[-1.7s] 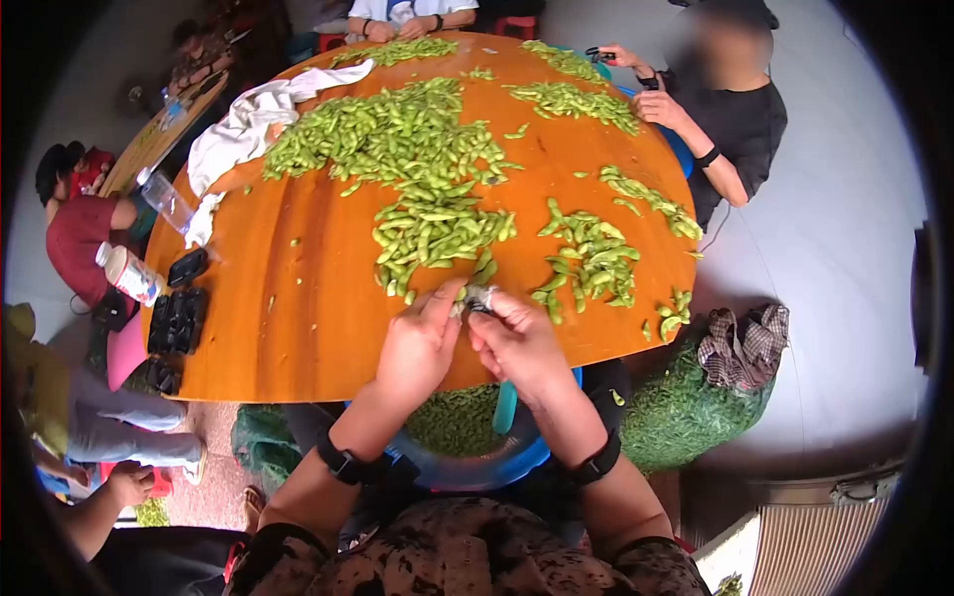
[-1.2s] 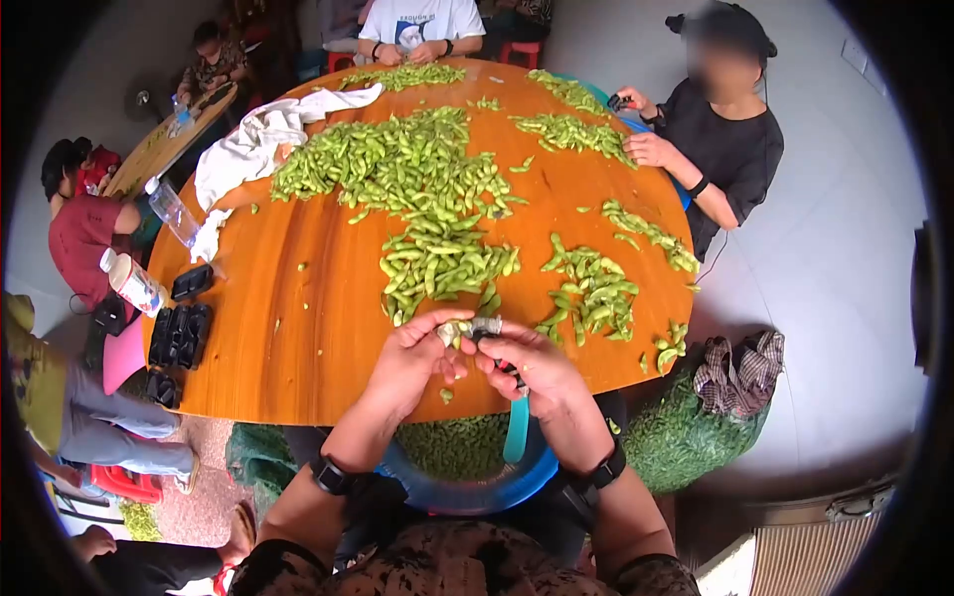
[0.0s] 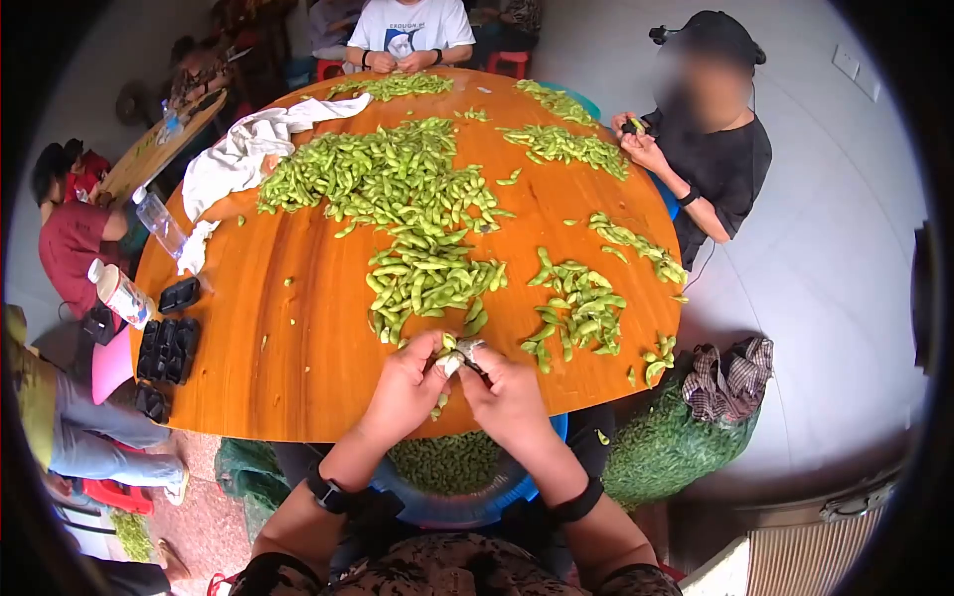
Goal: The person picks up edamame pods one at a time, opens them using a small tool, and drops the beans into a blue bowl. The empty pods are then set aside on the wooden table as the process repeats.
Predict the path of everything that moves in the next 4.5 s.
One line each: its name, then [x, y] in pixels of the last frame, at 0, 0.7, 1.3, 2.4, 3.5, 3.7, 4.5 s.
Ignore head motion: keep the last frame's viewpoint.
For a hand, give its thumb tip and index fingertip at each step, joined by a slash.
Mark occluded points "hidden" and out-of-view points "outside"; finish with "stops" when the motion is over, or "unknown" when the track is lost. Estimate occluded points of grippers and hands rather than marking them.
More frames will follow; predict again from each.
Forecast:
small black shelling tool with teal strap: [473, 364] [505, 338] [518, 346] [488, 345] [470, 348] [466, 355] [474, 358]
green edamame pod: [450, 347] [483, 324] hidden hidden hidden hidden hidden
left hand: [446, 360]/[455, 343] [451, 365]/[450, 356] [440, 352]/[446, 342] [404, 343]/[402, 332] [431, 351]/[446, 323] [437, 363]/[449, 319] [450, 366]/[463, 342]
right hand: [464, 370]/[460, 356] [502, 349]/[500, 334] [513, 356]/[507, 350] [484, 357]/[474, 349] [467, 361]/[456, 358] [461, 371]/[453, 368] [465, 370]/[455, 360]

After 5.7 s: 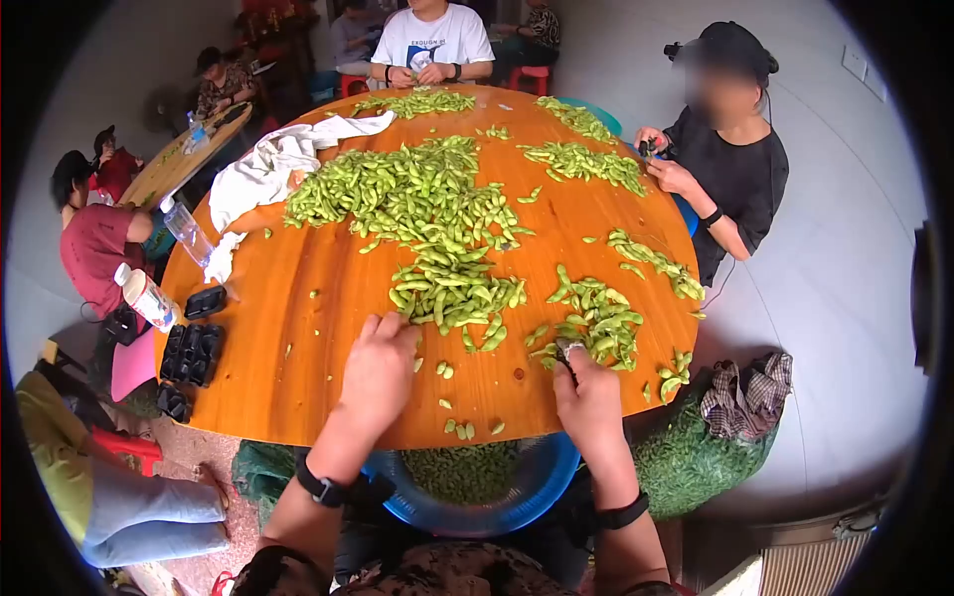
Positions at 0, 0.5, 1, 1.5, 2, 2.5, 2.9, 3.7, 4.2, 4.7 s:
small black shelling tool with teal strap: [565, 358] [492, 366] [493, 374] [498, 370] [507, 350] [495, 362] [494, 370] [493, 380] [507, 373] [547, 354]
green edamame pod: hidden [470, 356] [474, 366] [476, 364] [479, 355] [477, 361] [481, 363] [480, 365] [483, 370] [517, 344]
left hand: [406, 350]/[421, 338] [457, 371]/[471, 346] [463, 378]/[480, 341] [460, 379]/[483, 352] [464, 362]/[469, 356] [460, 348]/[464, 351] [469, 355]/[475, 351] [470, 363]/[491, 352] [471, 380]/[492, 352] [464, 364]/[485, 349]
right hand: [561, 372]/[562, 356] [488, 382]/[480, 374] [485, 387]/[476, 382] [490, 383]/[480, 375] [502, 367]/[502, 359] [494, 384]/[494, 370] [492, 383]/[497, 377] [486, 393]/[487, 383] [496, 384]/[490, 380] [535, 362]/[530, 351]

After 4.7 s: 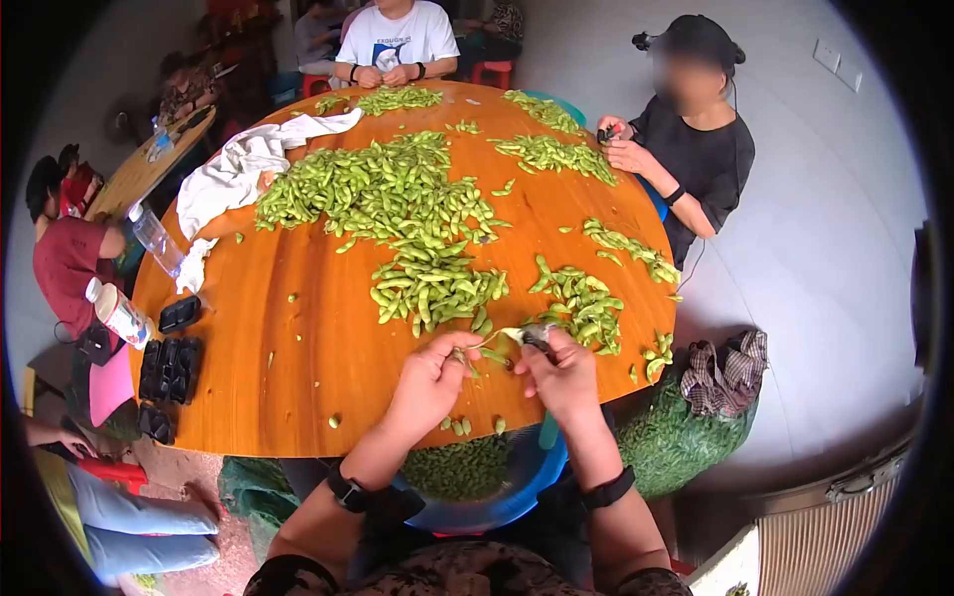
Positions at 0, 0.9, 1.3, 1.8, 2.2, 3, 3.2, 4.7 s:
small black shelling tool with teal strap: [537, 343] [538, 339] [490, 364] [510, 372] [511, 369] [569, 335] [574, 338] [541, 359]
green edamame pod: hidden [414, 366] [454, 349] [487, 363] [494, 369] hidden hidden hidden
shelled green bean: [334, 422] [334, 422] [334, 422] [334, 422] [334, 422] [334, 422] [347, 407] hidden
left hand: [455, 359]/[475, 342] [416, 378]/[415, 364] [439, 359]/[451, 339] [479, 373]/[487, 348] [486, 378]/[493, 348] [420, 399]/[440, 381] [344, 412]/[350, 393] [440, 339]/[441, 328]
right hand: [525, 352]/[520, 341] [540, 351]/[546, 339] [487, 376]/[479, 375] [508, 380]/[499, 382] [506, 377]/[497, 373] [564, 348]/[557, 344] [572, 346]/[563, 345] [536, 368]/[529, 363]

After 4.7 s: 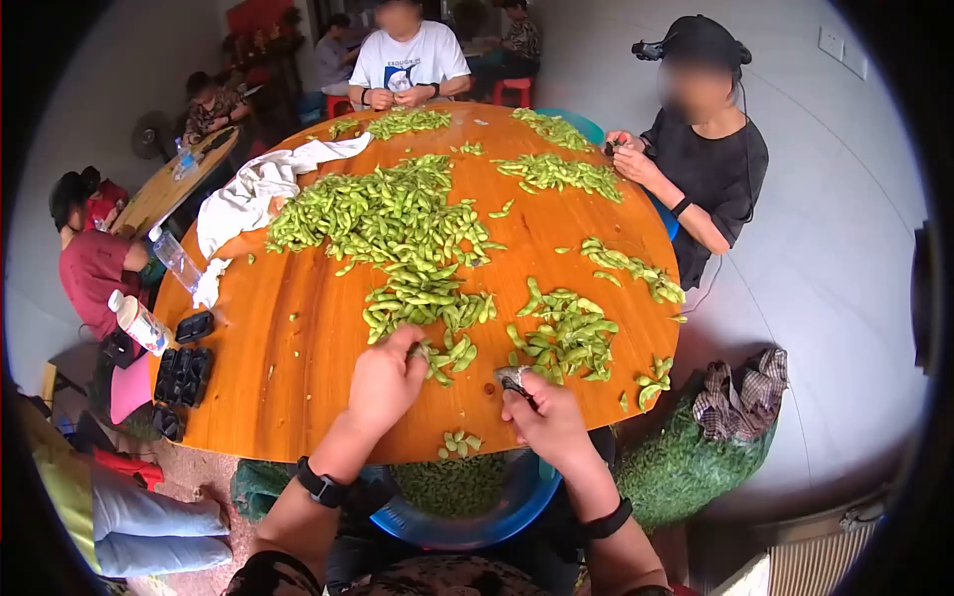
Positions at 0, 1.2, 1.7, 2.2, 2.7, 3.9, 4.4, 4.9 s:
small black shelling tool with teal strap: [514, 384] [593, 349] [476, 373] [473, 383] [472, 379] [463, 379] [471, 380] [465, 385]
left hand: [419, 361]/[420, 350] [435, 364]/[442, 352] [443, 374]/[458, 347] [447, 386]/[456, 359] [439, 377]/[454, 361] [431, 370]/[441, 360] [439, 384]/[447, 374] [436, 375]/[444, 372]
right hand: [508, 394]/[503, 388] [586, 358]/[581, 361] [476, 385]/[468, 379] [466, 393]/[456, 386] [466, 386]/[458, 383] [459, 386]/[452, 383] [465, 386]/[458, 384] [458, 390]/[449, 387]

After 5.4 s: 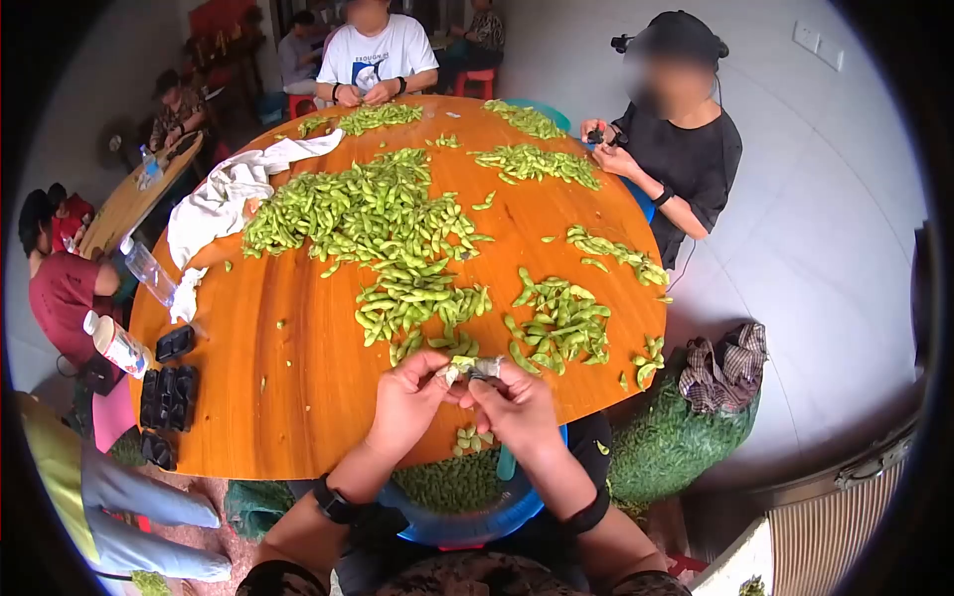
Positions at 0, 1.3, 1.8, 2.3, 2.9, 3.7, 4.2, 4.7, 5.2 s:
small black shelling tool with teal strap: [483, 375] [510, 373] [496, 384] [541, 369] [490, 377] [484, 387] stops
green edamame pod: [462, 362] [464, 373] [475, 392] hidden hidden hidden hidden hidden hidden
green edamame pod: hidden hidden hidden hidden [425, 359] [462, 379] stops
left hand: [445, 365]/[452, 359] [456, 378]/[471, 364] [463, 398]/[472, 383] [442, 411]/[444, 394] [416, 373]/[417, 360] [457, 399]/[461, 368] [455, 394]/[460, 372] stops
right hand: [470, 385]/[464, 378] [505, 376]/[503, 376] [482, 393]/[483, 396] [526, 376]/[530, 382] [487, 394]/[477, 383] [486, 398]/[474, 403] [481, 392]/[471, 388] [481, 388]/[468, 390] [484, 386]/[476, 387]

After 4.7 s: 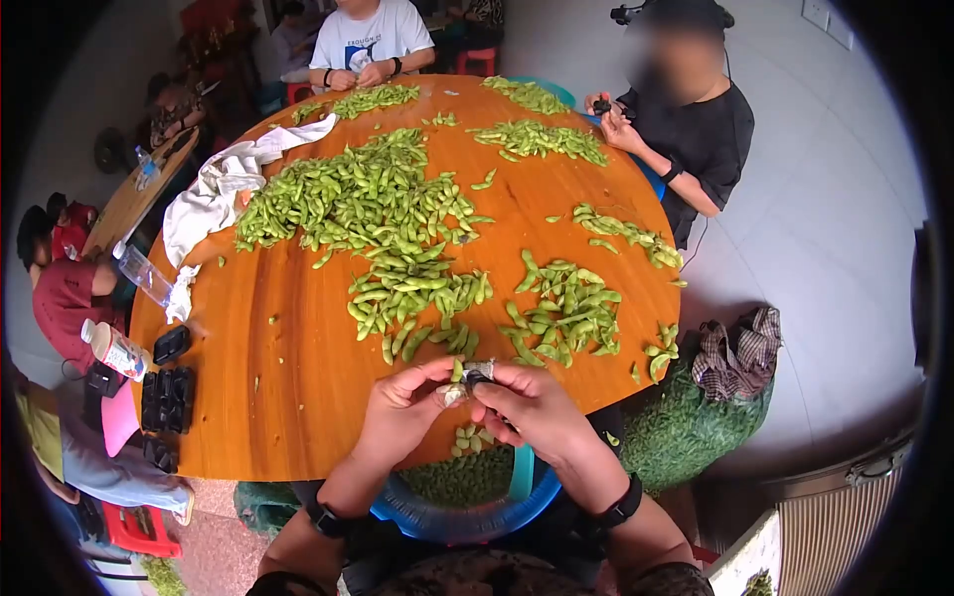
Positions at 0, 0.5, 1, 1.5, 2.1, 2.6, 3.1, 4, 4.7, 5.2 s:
small black shelling tool with teal strap: [479, 380] [477, 382] [462, 395] [459, 370] [508, 339] [490, 367] [492, 386] [493, 405] [503, 407] [513, 406]
green edamame pod: [456, 372] [457, 373] [451, 380] [436, 371] [458, 345] [458, 385] [459, 401] [471, 402] [482, 404] [483, 389]
left hand: [451, 390]/[456, 361] [444, 391]/[454, 366] [443, 386]/[457, 359] [431, 372]/[446, 353] [409, 358]/[426, 349] [441, 386]/[459, 373] [440, 400]/[464, 381] [465, 410]/[458, 391] [469, 396]/[471, 399] [478, 422]/[474, 413]
right hand: [477, 388]/[463, 390] [482, 385]/[473, 386] [453, 403]/[440, 395] [457, 380]/[446, 376] [500, 352]/[494, 340] [469, 374]/[478, 380] [477, 392]/[479, 402] [477, 419]/[493, 416] [483, 424]/[497, 420] [499, 420]/[515, 416]

